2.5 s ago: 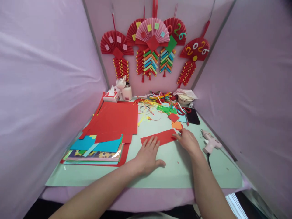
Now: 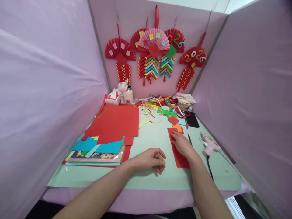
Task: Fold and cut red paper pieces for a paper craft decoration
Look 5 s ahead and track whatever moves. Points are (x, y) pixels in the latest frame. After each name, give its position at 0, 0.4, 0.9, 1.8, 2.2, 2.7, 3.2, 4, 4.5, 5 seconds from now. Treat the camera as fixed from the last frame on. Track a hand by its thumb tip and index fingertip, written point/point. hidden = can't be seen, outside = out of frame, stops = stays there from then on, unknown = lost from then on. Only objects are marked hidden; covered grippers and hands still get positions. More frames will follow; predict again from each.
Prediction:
slim metal knife: (191, 142) (191, 142) (191, 142) (191, 142) (191, 142) (191, 142) (191, 142) (189, 131) (194, 140) (194, 140)
left hand: (168, 164)/(165, 160) (158, 149)/(159, 148) (136, 129)/(131, 121) (153, 149)/(154, 134) (178, 177)/(177, 159) (183, 192)/(182, 166) (181, 190)/(181, 167) (180, 191)/(181, 168) (179, 193)/(179, 168) (177, 188)/(178, 168)
right hand: (173, 140)/(170, 135) (170, 138)/(167, 134) (168, 139)/(166, 135) (171, 141)/(172, 137) (182, 135)/(179, 132) (178, 139)/(176, 138) (197, 141)/(197, 139) (193, 138)/(191, 136) (178, 137)/(177, 137) (176, 138)/(175, 137)

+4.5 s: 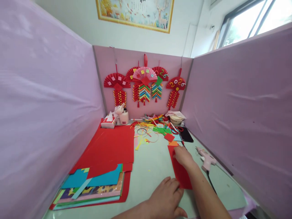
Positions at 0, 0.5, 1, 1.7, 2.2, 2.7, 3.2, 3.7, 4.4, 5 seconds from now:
long red paper strip: (179, 167) (179, 167) (179, 167) (180, 164) (174, 161) (165, 158) (165, 159) (159, 153) (157, 155) (159, 158)
left hand: outside/(184, 191) (186, 216)/(183, 191) (185, 213)/(183, 189) (187, 213)/(184, 189) (166, 167)/(166, 164) (163, 166)/(160, 165) (161, 165)/(160, 166) (156, 160)/(155, 161) (155, 160)/(153, 158) (156, 161)/(155, 161)
right hand: (177, 155)/(176, 155) (175, 156)/(175, 156) (177, 149)/(178, 145) (177, 148)/(178, 147) (171, 146)/(172, 147) (164, 142)/(165, 145) (167, 141)/(167, 146) (164, 144)/(163, 149) (158, 150)/(159, 154) (180, 147)/(180, 143)

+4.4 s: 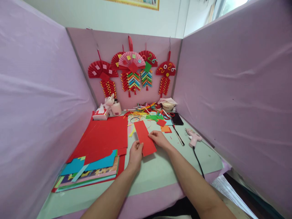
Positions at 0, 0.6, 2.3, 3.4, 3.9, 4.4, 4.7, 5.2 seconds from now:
long red paper strip: (145, 138) (147, 140) hidden (153, 147) (159, 143) (167, 145) stops
small orange paper square: (166, 129) (166, 129) (166, 129) (162, 119) stops
small red paper scrap: (169, 131) (169, 131) (103, 146) hidden hidden hidden hidden hidden
right hand: (148, 135)/(150, 138) (170, 130)/(170, 127) (118, 135)/(119, 130) (160, 114)/(162, 113) (160, 132)/(160, 129) (164, 137)/(164, 129) (164, 143)/(161, 136) (160, 129)/(158, 126)

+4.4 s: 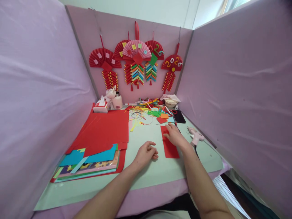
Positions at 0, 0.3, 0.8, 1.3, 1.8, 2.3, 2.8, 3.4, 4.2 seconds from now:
left hand: (155, 150)/(156, 146) (155, 151)/(156, 147) (155, 152)/(157, 148) (155, 153)/(157, 149) (155, 153)/(157, 149) (156, 153)/(157, 150) (141, 148)/(138, 137) (138, 144)/(130, 136) (164, 157)/(159, 144)
right hand: (166, 134)/(166, 126) (165, 140)/(163, 133) (162, 125)/(160, 123) (158, 111)/(158, 113) (146, 101)/(145, 101) (150, 121)/(148, 121) (153, 137)/(153, 135) (154, 138)/(154, 136) (165, 137)/(168, 136)

